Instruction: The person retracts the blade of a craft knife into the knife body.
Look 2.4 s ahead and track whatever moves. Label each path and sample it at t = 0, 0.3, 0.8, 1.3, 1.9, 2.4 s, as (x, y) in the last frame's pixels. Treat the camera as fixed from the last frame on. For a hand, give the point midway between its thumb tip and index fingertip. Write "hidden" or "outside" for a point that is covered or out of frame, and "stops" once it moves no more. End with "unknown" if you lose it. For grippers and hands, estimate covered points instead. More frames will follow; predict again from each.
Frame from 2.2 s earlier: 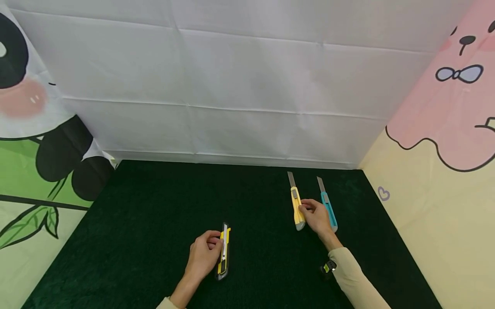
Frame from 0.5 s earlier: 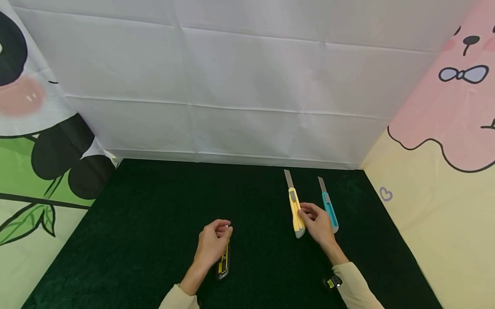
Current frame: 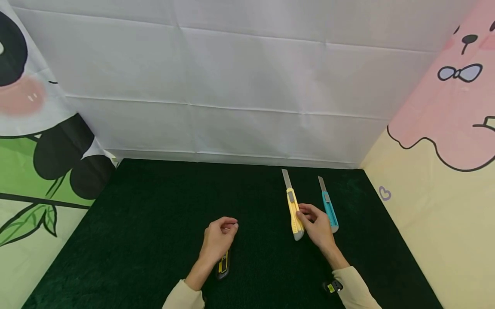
pale yellow craft knife: (294, 210) (293, 211) (289, 218) (287, 221) (285, 224) (283, 226)
left hand: (230, 223) (233, 222) (235, 226) (240, 228) (248, 228) (253, 229)
right hand: (291, 208) (289, 209) (286, 216) (285, 219) (282, 223) (280, 225)

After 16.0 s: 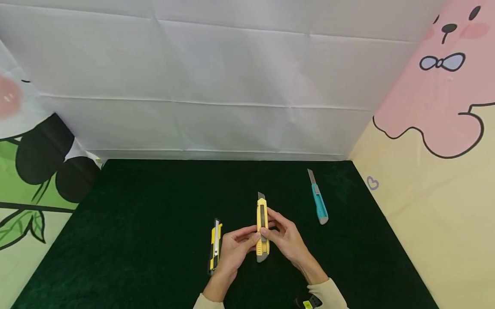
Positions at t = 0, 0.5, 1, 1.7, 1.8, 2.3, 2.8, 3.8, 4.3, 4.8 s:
left hand: (252, 227) (250, 225) (251, 225) (247, 221) (247, 220) (245, 220) (244, 219) (248, 225) (247, 228) (247, 232)
right hand: (256, 216) (256, 215) (256, 220) (253, 216) (252, 216) (251, 217) (249, 219) (253, 224) (252, 226) (251, 229)

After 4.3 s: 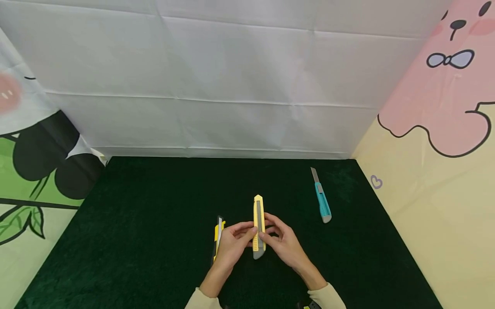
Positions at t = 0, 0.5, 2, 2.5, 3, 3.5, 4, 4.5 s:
pale yellow craft knife: (259, 226) (258, 229) (255, 239) (255, 242) stops
left hand: (249, 223) (248, 227) (246, 236) (246, 239) stops
right hand: (254, 221) (253, 225) (250, 234) (251, 238) (252, 239) (255, 236) (260, 228) (267, 220)

